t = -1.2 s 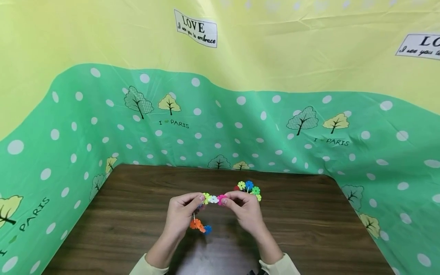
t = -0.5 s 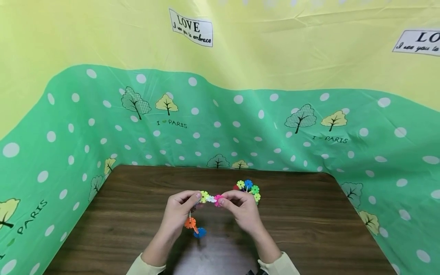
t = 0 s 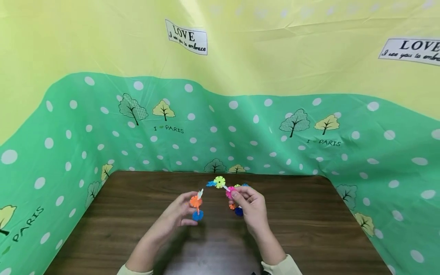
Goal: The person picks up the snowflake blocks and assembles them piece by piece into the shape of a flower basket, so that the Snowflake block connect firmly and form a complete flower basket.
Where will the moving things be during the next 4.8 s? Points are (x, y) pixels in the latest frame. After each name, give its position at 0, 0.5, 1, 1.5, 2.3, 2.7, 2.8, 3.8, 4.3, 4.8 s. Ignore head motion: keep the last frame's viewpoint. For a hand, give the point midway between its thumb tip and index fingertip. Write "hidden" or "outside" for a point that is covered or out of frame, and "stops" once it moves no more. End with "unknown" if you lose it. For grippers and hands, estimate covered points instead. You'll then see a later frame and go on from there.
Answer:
arched snowflake block handle: (209, 190) (223, 177) (239, 176) (248, 180) (245, 180) (246, 183) stops
left hand: (201, 199) (218, 203) (229, 194) (238, 192) (235, 191) (236, 196) stops
right hand: (239, 193) (253, 190) (264, 194) (270, 191) (266, 189) (266, 188) (265, 188) (267, 191) (266, 194) (264, 196)

